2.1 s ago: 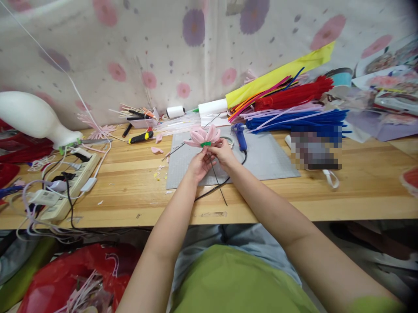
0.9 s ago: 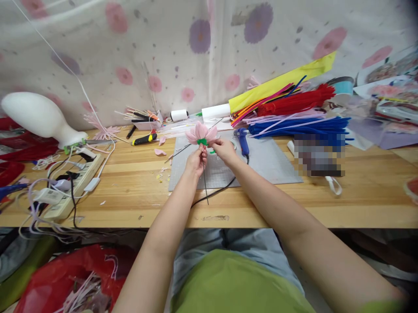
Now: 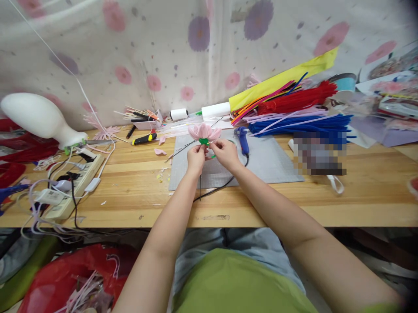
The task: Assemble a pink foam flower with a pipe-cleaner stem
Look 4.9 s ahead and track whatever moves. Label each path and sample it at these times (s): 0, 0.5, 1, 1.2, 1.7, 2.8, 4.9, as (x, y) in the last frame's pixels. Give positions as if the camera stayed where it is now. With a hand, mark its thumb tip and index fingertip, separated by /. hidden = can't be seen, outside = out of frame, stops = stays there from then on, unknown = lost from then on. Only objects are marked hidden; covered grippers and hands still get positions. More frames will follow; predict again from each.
left hand: (205, 144)/(208, 147) (208, 145)/(210, 149) (200, 139)/(203, 141) (202, 139)/(204, 136) (205, 143)/(203, 133) (207, 146)/(210, 149) (207, 145)/(210, 141)
right hand: (211, 144)/(211, 151) (206, 140)/(206, 146) (204, 134)/(203, 138) (208, 141)/(209, 137) (203, 145)/(202, 142) (211, 147)/(210, 148) (203, 144)/(208, 144)

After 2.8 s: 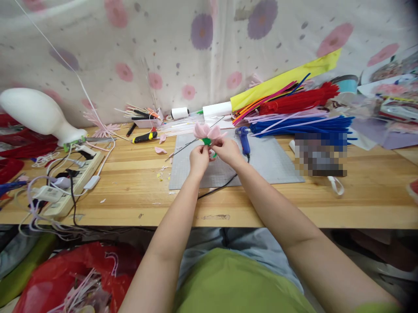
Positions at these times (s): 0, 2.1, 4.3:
left hand: (208, 145)/(211, 148) (208, 144)/(211, 140) (208, 143)/(207, 139)
right hand: (212, 147)/(211, 148) (204, 143)/(209, 143) (204, 144)/(201, 143)

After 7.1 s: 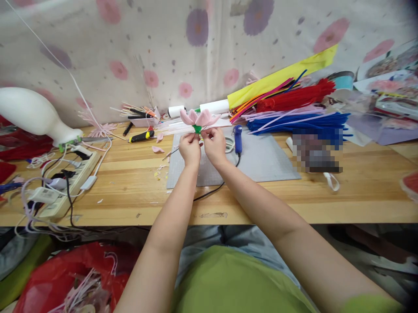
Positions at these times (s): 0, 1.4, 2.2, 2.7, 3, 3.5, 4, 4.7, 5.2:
pink flower with green base and wire stem: (199, 123) (194, 131) (187, 135) (190, 138) (190, 139) (191, 138) (191, 138) (188, 138) (188, 137)
left hand: (198, 134)/(200, 134) (201, 138)/(200, 140) (193, 141)/(196, 146) (196, 147)/(194, 147) (197, 148)/(195, 148) (196, 145)/(196, 148) (196, 145)/(196, 148) (196, 145)/(194, 149) (194, 145)/(192, 147)
right hand: (203, 132)/(202, 135) (198, 148)/(198, 147) (193, 152)/(194, 151) (199, 148)/(199, 146) (199, 147)/(200, 149) (199, 146)/(201, 148) (198, 147)/(200, 149) (196, 152)/(196, 155) (197, 152)/(195, 152)

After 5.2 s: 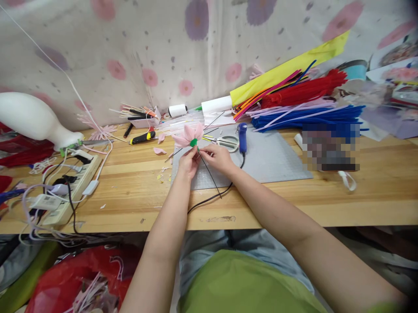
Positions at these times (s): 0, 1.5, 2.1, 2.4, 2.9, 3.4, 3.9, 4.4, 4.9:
right hand: (200, 152)/(198, 153) (197, 152)/(199, 156) (198, 152)/(199, 156) (197, 153)/(198, 157) (206, 150)/(206, 152) (236, 143)/(250, 149) (232, 139)/(240, 140) (197, 147)/(195, 144) (199, 145)/(202, 142)

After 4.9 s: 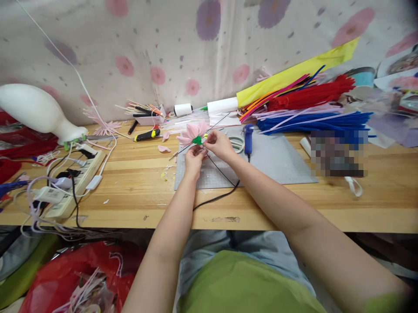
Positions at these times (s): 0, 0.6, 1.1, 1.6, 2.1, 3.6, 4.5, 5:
blue hot glue gun: (248, 140) (248, 140) (248, 140) (248, 138) (242, 134) (229, 145) (229, 146) (236, 142)
left hand: (209, 148)/(202, 145) (200, 142)/(200, 147) (200, 142)/(200, 147) (201, 143)/(201, 148) stops
right hand: (205, 144)/(208, 141) (204, 146)/(207, 144) (209, 143)/(212, 141) (241, 140)/(249, 139) (232, 140)/(234, 145) (221, 154)/(224, 154) (221, 154)/(223, 154) (228, 149)/(232, 151)

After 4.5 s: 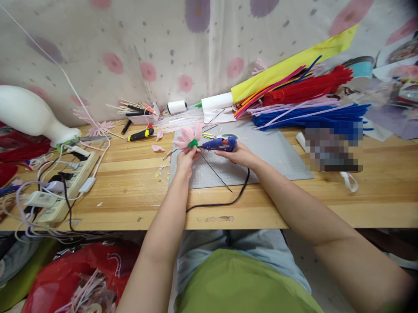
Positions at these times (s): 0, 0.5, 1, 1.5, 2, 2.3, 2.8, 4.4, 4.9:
blue hot glue gun: (222, 144) (228, 140) (251, 128) (254, 133) stops
right hand: (214, 153)/(217, 153) (221, 147)/(226, 149) (241, 132)/(245, 136) (247, 139)/(260, 135) (198, 151)/(200, 149) (196, 149)/(196, 146) (201, 147)/(197, 147) (203, 151)/(200, 149) (198, 146)/(201, 153)

